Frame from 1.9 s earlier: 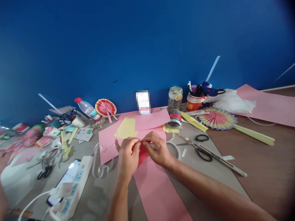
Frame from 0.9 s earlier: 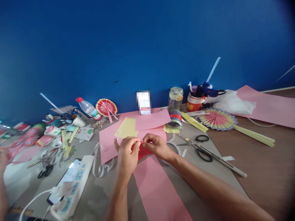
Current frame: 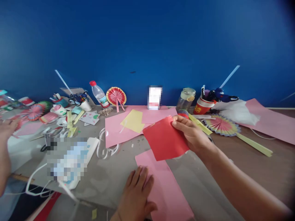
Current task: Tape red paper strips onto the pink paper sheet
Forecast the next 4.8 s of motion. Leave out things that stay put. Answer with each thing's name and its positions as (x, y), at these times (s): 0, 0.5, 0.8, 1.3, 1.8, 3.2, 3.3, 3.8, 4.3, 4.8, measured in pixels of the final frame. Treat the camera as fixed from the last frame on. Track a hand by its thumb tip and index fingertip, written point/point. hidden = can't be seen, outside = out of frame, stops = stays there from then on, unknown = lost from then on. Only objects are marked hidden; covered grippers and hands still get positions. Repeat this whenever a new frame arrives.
red paper square: (166, 139) (178, 169) (167, 174) (156, 178) (162, 178) (154, 178) (154, 178) (156, 182) (159, 187) (164, 181)
small pink paper sheet: (164, 187) (162, 181) (169, 199) (172, 196) (143, 166) (172, 161) stops
left hand: (158, 205)/(153, 177) (172, 207)/(162, 178) (156, 196)/(157, 180) (145, 197)/(154, 182) (146, 196)/(151, 186) (133, 196)/(139, 190) (133, 196)/(139, 189) (150, 206)/(148, 193) (147, 192)/(151, 179) (140, 185)/(136, 167)
right hand: (172, 121)/(173, 123) (180, 145)/(181, 149) (173, 151)/(175, 155) (166, 158)/(168, 162) (171, 163)/(170, 157) (165, 167)/(159, 164) (165, 166)/(159, 164) unknown

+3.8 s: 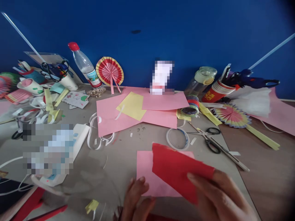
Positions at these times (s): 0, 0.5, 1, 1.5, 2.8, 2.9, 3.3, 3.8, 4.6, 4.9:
red paper square: (162, 180) (168, 190) (171, 179) (164, 172) (159, 172) (161, 173) (159, 172) (156, 173) (157, 174) (163, 176)
left hand: (154, 208)/(153, 194) (151, 192)/(154, 175) (143, 184)/(138, 162) (141, 188)/(147, 185) (139, 192)/(149, 183) (139, 191)/(150, 184) (139, 193)/(148, 186) (139, 192)/(149, 182) (138, 192)/(148, 182) (127, 183)/(130, 173)

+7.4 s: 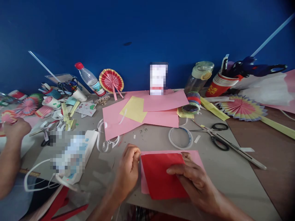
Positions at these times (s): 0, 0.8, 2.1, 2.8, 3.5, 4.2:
red paper square: (165, 176) (167, 172) (157, 169) (158, 171) (157, 170) (156, 169)
left hand: (138, 152)/(140, 158) (138, 157)/(139, 161) (133, 178)/(141, 172) (134, 179)/(142, 174) (133, 178)/(141, 172) (139, 170)/(146, 168)
right hand: (180, 172)/(170, 174) (180, 169)/(171, 170) (167, 164)/(159, 164) (168, 166)/(160, 166) (167, 166)/(158, 165) (167, 166)/(158, 164)

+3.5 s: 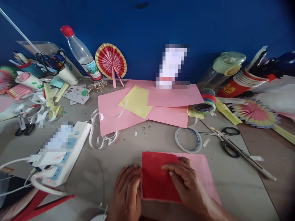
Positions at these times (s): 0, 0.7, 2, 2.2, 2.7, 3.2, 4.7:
red paper square: (162, 176) (161, 175) (185, 173) (186, 172) (191, 170) (201, 169) (198, 168)
small pink paper sheet: (198, 169) (198, 169) (198, 169) (198, 169) (223, 163) (232, 162) (207, 198)
left hand: (133, 183)/(143, 177) (141, 175)/(149, 172) (173, 176)/(174, 172) (174, 181)/(176, 176) (181, 192)/(181, 187) (187, 190)/(184, 190) (184, 195)/(185, 190)
right hand: (174, 172)/(164, 171) (174, 172)/(164, 169) (200, 173)/(189, 169) (201, 170)/(191, 168) (207, 165)/(196, 166) (218, 166)/(207, 165) (215, 163)/(205, 164)

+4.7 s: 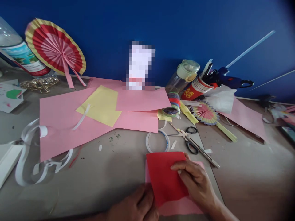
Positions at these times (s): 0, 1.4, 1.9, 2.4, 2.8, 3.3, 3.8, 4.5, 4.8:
red paper square: (168, 177) (193, 167) (195, 168) (201, 159) (188, 174) (176, 169) (172, 172) (167, 168) (168, 168)
small pink paper sheet: (176, 205) (163, 159) (165, 149) (175, 162) (159, 167) (151, 158) (150, 157) (194, 152) (194, 152)
left hand: (155, 214)/(156, 205) (156, 166)/(159, 151) (165, 156)/(166, 138) (160, 196)/(159, 173) outside/(168, 195) (161, 190)/(169, 183) (158, 191)/(164, 182) (148, 175)/(151, 176) (147, 180)/(150, 176)
right hand: (181, 168)/(173, 172) (207, 160)/(202, 160) (210, 161)/(204, 160) (211, 154)/(207, 152) (200, 163)/(196, 162) (187, 159)/(181, 160) (184, 163)/(177, 165) (180, 167)/(173, 166) (182, 166)/(175, 166)

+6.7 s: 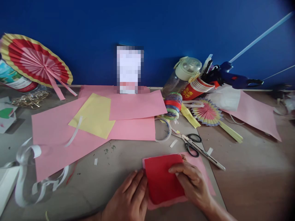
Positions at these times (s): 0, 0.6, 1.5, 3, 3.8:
left hand: (145, 198)/(149, 188) (145, 195)/(151, 188) (141, 190)/(148, 187) stops

